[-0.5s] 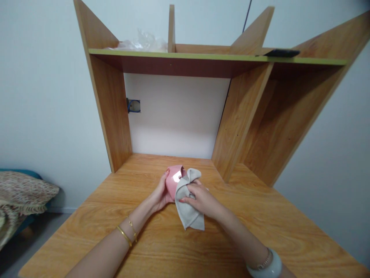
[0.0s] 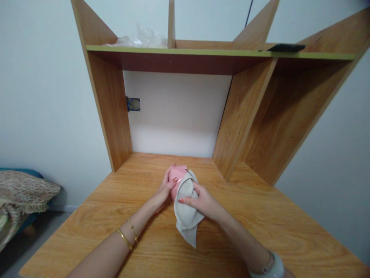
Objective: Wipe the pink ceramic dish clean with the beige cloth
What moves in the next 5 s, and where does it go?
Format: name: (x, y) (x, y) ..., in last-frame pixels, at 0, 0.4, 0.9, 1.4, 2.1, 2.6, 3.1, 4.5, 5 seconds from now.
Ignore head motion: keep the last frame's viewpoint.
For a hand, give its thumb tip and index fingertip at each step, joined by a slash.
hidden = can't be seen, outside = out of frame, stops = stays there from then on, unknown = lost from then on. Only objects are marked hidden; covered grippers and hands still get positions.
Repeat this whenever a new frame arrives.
beige cloth: (188, 206) (190, 204) (191, 205) (188, 198) (190, 207) (190, 214) (193, 207) (194, 207) (190, 207)
left hand: (175, 179)/(176, 167) (173, 181)/(182, 173) (172, 174)/(187, 178) (176, 178)/(184, 174) (171, 177)/(187, 183) (180, 190)/(175, 167) (177, 192)/(178, 170) (179, 193)/(179, 170) (174, 181)/(182, 177)
right hand: (180, 200)/(180, 194) (182, 198)/(183, 192) (183, 202)/(183, 196) (183, 190)/(184, 183) (182, 204)/(181, 197) (181, 207)/(178, 196) (185, 201)/(184, 194) (186, 200)/(185, 190) (183, 204)/(181, 188)

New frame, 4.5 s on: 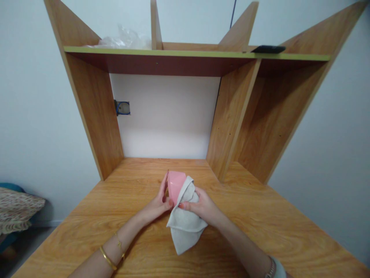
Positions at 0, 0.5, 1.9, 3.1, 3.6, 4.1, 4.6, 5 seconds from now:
pink ceramic dish: (176, 186) (174, 188) (173, 186) (173, 184) (169, 189) (174, 186) (170, 186) (171, 188)
left hand: (169, 201)/(171, 175) (166, 188)/(175, 182) (169, 200)/(169, 175) (163, 189)/(178, 182) (164, 185)/(171, 178) (172, 200)/(167, 173) (168, 187)/(170, 177) (161, 184)/(179, 188)
right hand: (177, 208)/(177, 196) (175, 211)/(173, 194) (177, 206)/(176, 193) (175, 207)/(174, 200) (173, 214)/(170, 198) (176, 207)/(174, 196) (173, 206)/(172, 196) (172, 209)/(171, 199)

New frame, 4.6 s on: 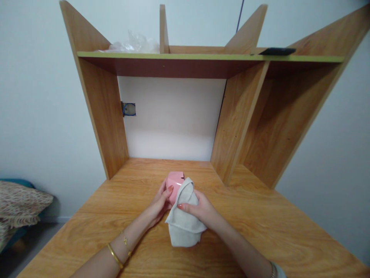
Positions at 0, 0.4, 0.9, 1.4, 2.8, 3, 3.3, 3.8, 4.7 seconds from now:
beige cloth: (186, 214) (185, 217) (183, 212) (186, 217) (184, 216) (180, 219) (184, 209) (184, 220) (183, 218)
left hand: (173, 189)/(175, 178) (166, 185)/(184, 190) (164, 182)/(179, 182) (173, 197)/(173, 178) (169, 193)/(179, 181) unknown
right hand: (178, 208)/(177, 197) (176, 211)/(176, 200) (175, 212)/(173, 198) (178, 206)/(177, 195) (177, 209)/(176, 198) (173, 217)/(172, 200) (178, 211)/(174, 207) (176, 211)/(175, 202) (175, 217)/(174, 203)

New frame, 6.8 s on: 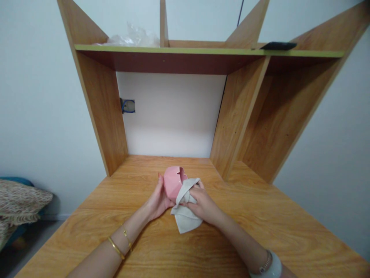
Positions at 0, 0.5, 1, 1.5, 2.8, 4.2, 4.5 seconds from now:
beige cloth: (187, 205) (185, 206) (189, 206) (189, 207) (189, 192) (189, 199) (187, 199)
left hand: (163, 176)/(180, 176) (167, 178)/(181, 177) (164, 178)/(185, 184) (170, 181)/(186, 181) (166, 180)/(177, 179) stops
right hand: (181, 205)/(178, 201) (178, 210)/(176, 197) (181, 208)/(178, 200) (181, 203)/(181, 197) (182, 204)/(174, 194) (182, 205)/(177, 201) (180, 204)/(174, 201)

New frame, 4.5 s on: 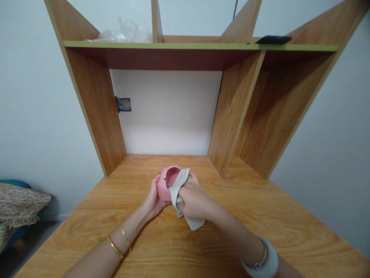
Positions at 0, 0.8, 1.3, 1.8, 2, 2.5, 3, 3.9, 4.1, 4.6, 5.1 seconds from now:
beige cloth: (184, 196) (186, 201) (187, 194) (186, 192) (186, 191) (183, 202) (191, 195) (199, 186) (199, 189) (199, 189) (202, 186)
left hand: (162, 176)/(175, 177) (166, 177)/(179, 178) (158, 173)/(180, 181) (159, 172)/(177, 175) (157, 171)/(178, 175) (159, 173)/(176, 173) (165, 174)/(174, 173) (169, 180)/(169, 177) (171, 182)/(170, 177) (171, 181)/(172, 178) (167, 182)/(172, 184)
right hand: (178, 202)/(172, 198) (176, 203)/(174, 199) (183, 196)/(176, 192) unknown

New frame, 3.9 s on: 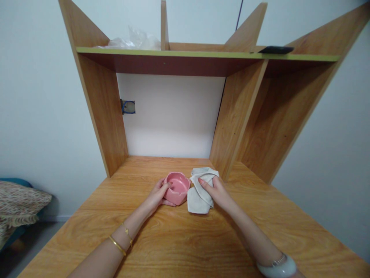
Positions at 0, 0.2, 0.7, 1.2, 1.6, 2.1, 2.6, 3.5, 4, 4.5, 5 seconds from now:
pink ceramic dish: (176, 188) (177, 190) (178, 190) (177, 191) (179, 191) (177, 191) (177, 191) (178, 192) (182, 191) (221, 185) (242, 190)
beige cloth: (202, 190) (201, 193) (202, 193) (205, 190) (205, 190) (208, 193) (221, 209) (224, 233) (222, 236) (220, 236) (224, 237)
left hand: (172, 183)/(172, 180) (173, 184)/(172, 180) (173, 184)/(174, 181) (170, 185)/(174, 186) (167, 184)/(171, 190) (168, 182)/(171, 183) (167, 178)/(167, 188) (171, 185)/(169, 192) (174, 181)/(173, 191) (209, 178)/(211, 187) (230, 184)/(235, 198)
right hand: (200, 180)/(202, 178) (199, 180)/(200, 180) (199, 181)/(200, 179) (203, 178)/(204, 176) (203, 177)/(203, 177) (210, 175)/(206, 176) (226, 182)/(221, 188) (239, 234)/(244, 247) (238, 239)/(235, 243) (236, 239)/(234, 249) (235, 242)/(233, 250)

